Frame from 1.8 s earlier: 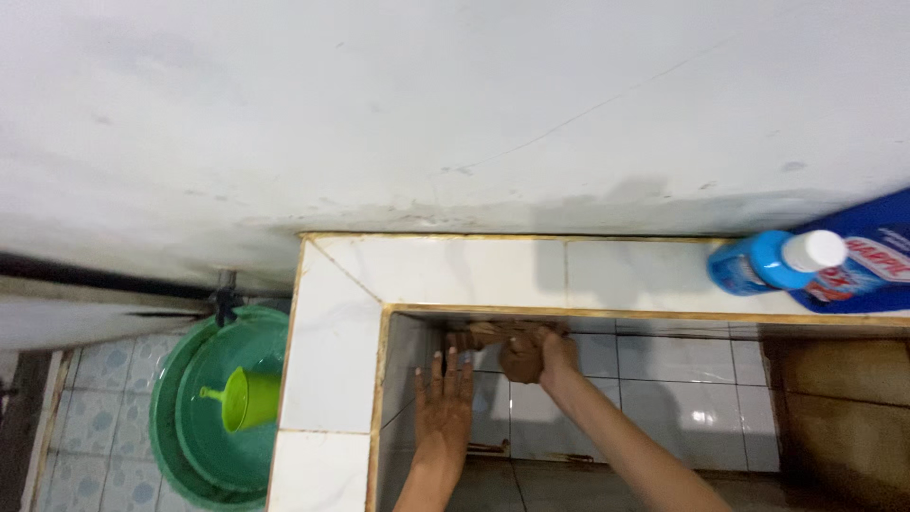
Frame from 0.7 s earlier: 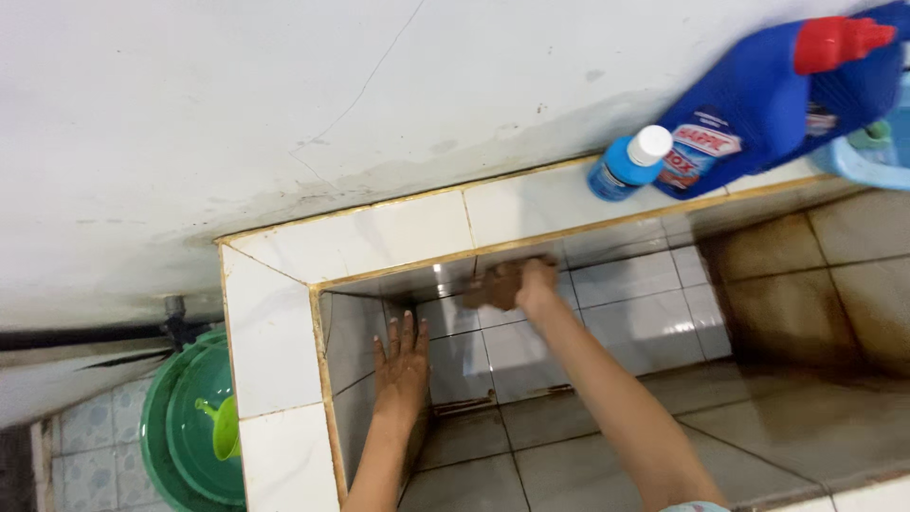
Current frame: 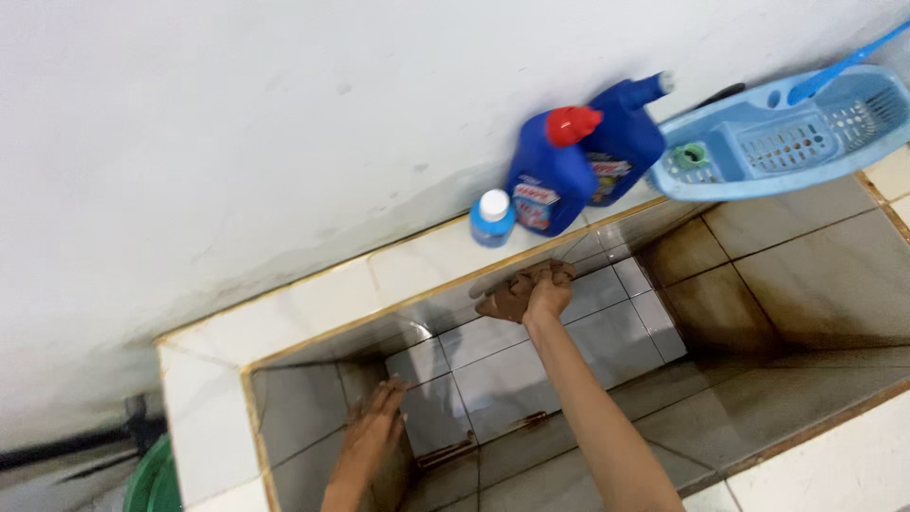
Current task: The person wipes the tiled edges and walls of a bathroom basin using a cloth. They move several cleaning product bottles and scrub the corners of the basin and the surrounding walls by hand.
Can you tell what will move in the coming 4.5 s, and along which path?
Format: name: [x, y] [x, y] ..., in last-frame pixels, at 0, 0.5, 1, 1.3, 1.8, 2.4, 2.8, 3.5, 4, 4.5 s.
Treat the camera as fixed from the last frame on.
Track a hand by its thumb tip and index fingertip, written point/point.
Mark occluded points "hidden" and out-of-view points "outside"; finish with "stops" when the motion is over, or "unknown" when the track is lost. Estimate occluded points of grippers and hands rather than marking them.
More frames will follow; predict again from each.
brown cloth: [516, 294] [533, 304] [543, 292] [545, 299] [537, 315] [549, 304] [538, 311] [387, 366] [356, 386] [457, 361]
left hand: [402, 418]/[405, 383] [492, 380]/[493, 337] [520, 362]/[517, 319] [524, 361]/[520, 320] [522, 369]/[516, 325] [517, 373]/[510, 329] [447, 428]/[432, 384] [357, 437]/[330, 401] [360, 424]/[309, 398] [432, 354]/[429, 339]
right hand: [547, 269]/[547, 265] [548, 280]/[547, 279] [560, 272]/[560, 271] [558, 285]/[558, 277] [550, 294]/[548, 293] [570, 280]/[568, 284] [568, 281]/[559, 282] [392, 342]/[390, 346] [356, 359]/[351, 372] [464, 337]/[461, 338]

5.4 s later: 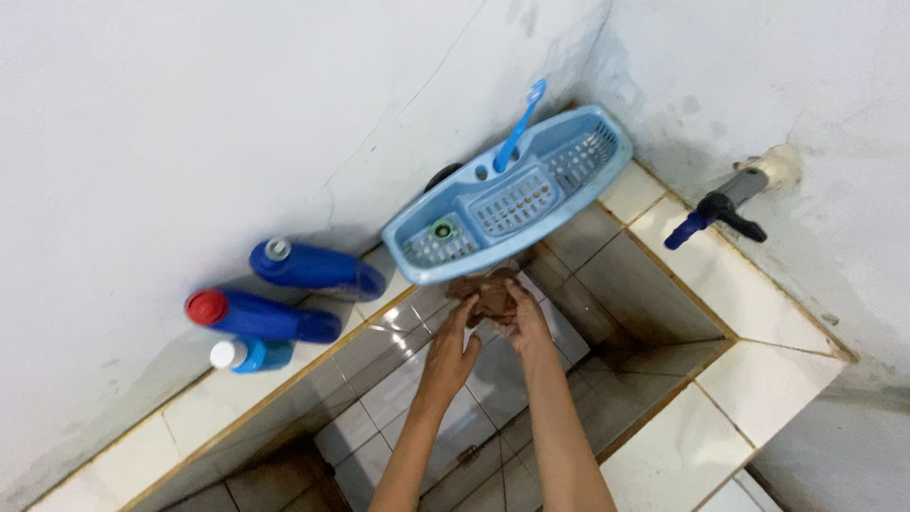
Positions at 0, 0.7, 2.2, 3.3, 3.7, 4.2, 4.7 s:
brown cloth: [489, 296] hidden hidden hidden hidden hidden [600, 318]
left hand: [476, 339]/[473, 295] [443, 307]/[452, 300] [461, 295]/[463, 282] [481, 345]/[487, 325] [480, 349]/[484, 330] [505, 372]/[509, 349] [508, 377]/[512, 357]
right hand: [507, 278]/[500, 282] [518, 254]/[520, 255] [548, 227]/[538, 223] [550, 226]/[554, 224] [537, 241]/[540, 232] [563, 277]/[563, 266] [611, 309]/[608, 303]

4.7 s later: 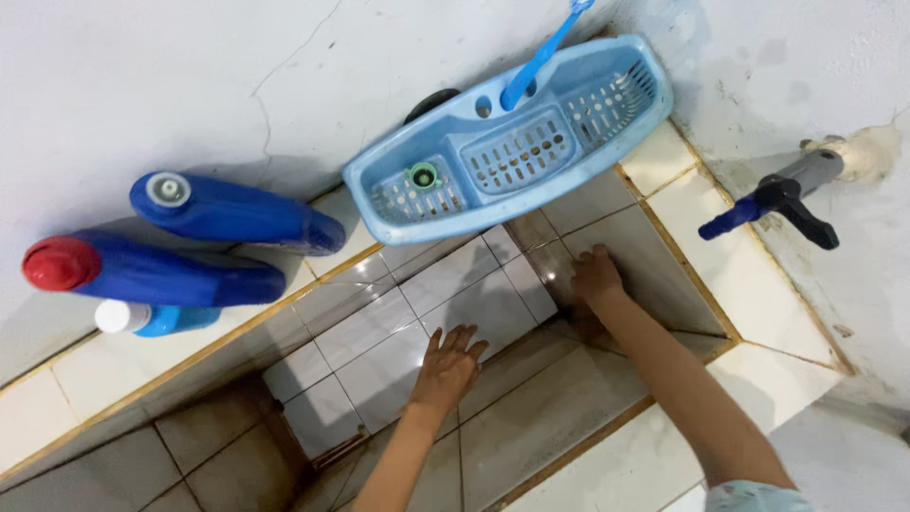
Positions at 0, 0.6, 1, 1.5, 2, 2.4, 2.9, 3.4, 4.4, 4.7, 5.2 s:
brown cloth: [580, 302] [559, 272] [561, 279] [568, 278] [575, 278] [607, 316] [521, 412] [406, 473] outside outside [283, 497]
left hand: [474, 366]/[481, 344] [469, 372]/[477, 346] [473, 355]/[481, 332] [490, 338]/[492, 317] [458, 362]/[465, 332] [390, 430]/[394, 394] outside/[319, 479] outside outside outside outside
right hand: [593, 293]/[591, 285] [573, 258]/[556, 234] [562, 266]/[544, 238] [544, 236]/[531, 211] [578, 282]/[575, 256] [602, 321]/[613, 298] [525, 418]/[538, 401] [406, 493]/[419, 461] outside outside/[261, 497] [275, 509]/[293, 473]

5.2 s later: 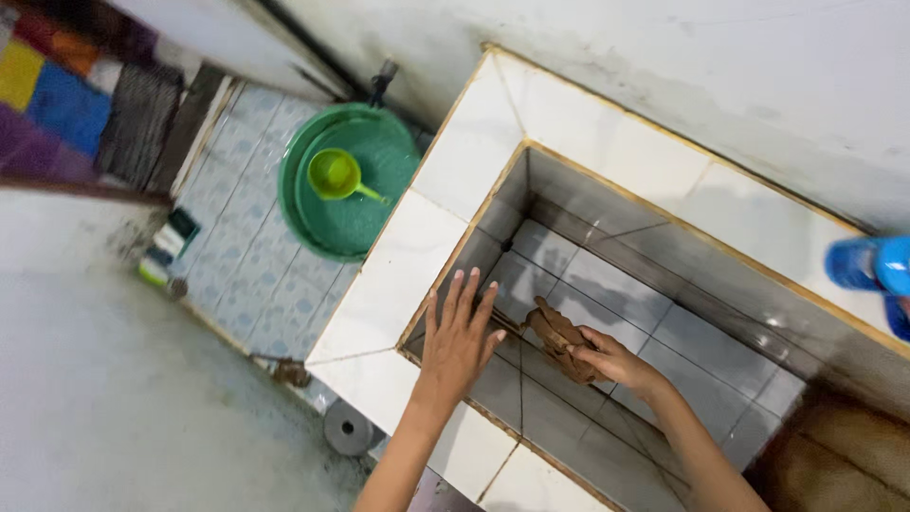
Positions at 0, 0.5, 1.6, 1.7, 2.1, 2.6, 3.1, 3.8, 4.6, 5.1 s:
brown cloth: [563, 343] [541, 322] [471, 308] [479, 302] [481, 301] [485, 299] [471, 308] [486, 286] [517, 275] [544, 266]
left hand: [504, 333]/[493, 284] [495, 347]/[483, 306] [540, 364]/[508, 324] [538, 366]/[507, 323] [517, 356]/[489, 309] [500, 369]/[494, 312] [450, 308]/[463, 270] [487, 327]/[486, 286] [468, 312]/[482, 268] [456, 300]/[459, 266]
right hand: [570, 349]/[569, 333] [549, 333]/[548, 318] [470, 309]/[482, 291] [480, 302]/[488, 287] [476, 314]/[481, 318] [475, 312]/[477, 312] [466, 308]/[467, 303] [485, 298]/[488, 287] [465, 332]/[469, 334] [550, 272]/[549, 261]

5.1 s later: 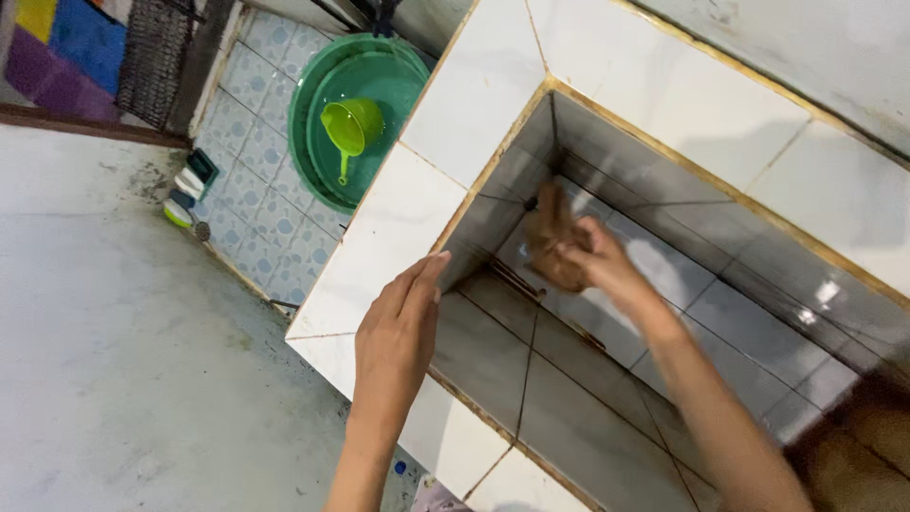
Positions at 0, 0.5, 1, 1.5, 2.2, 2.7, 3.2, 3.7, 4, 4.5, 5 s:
brown cloth: [555, 242] [529, 276] [500, 315] [465, 362] [714, 480] outside outside outside outside outside outside
left hand: [437, 295]/[440, 254] [459, 332]/[466, 291] [442, 328]/[447, 286] [465, 350]/[467, 298] [599, 451]/[645, 405] outside outside outside outside outside outside
right hand: [562, 250]/[562, 236] [451, 337]/[446, 313] [426, 348]/[426, 332] [471, 323]/[460, 297] [746, 497]/[752, 451] outside outside outside outside outside outside

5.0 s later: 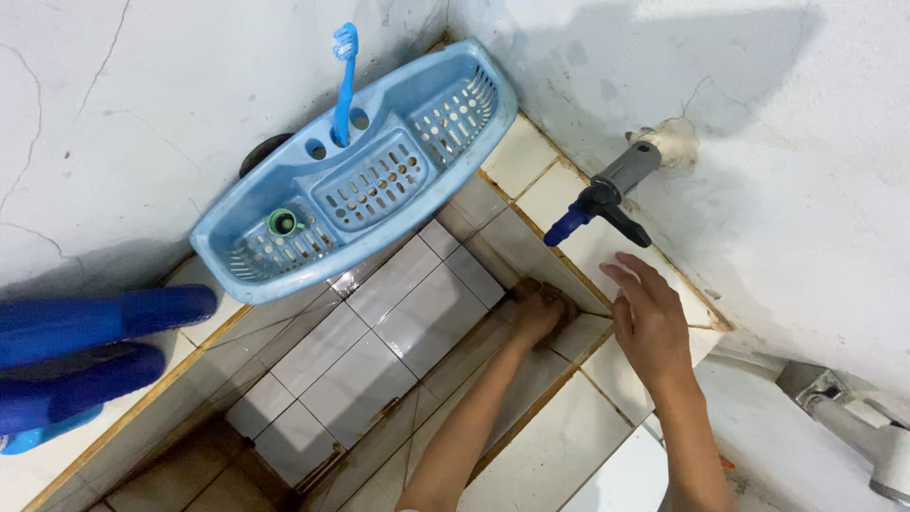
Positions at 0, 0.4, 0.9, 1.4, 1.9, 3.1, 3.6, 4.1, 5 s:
brown cloth: [550, 300] [582, 315] [416, 343] outside outside outside outside outside outside
left hand: [564, 300]/[558, 292] [580, 307]/[581, 316] [415, 363]/[415, 339] outside outside outside outside outside outside
right hand: [625, 299]/[606, 269] [636, 294]/[616, 261] [628, 314]/[621, 276] outside/[311, 470] outside outside outside outside outside

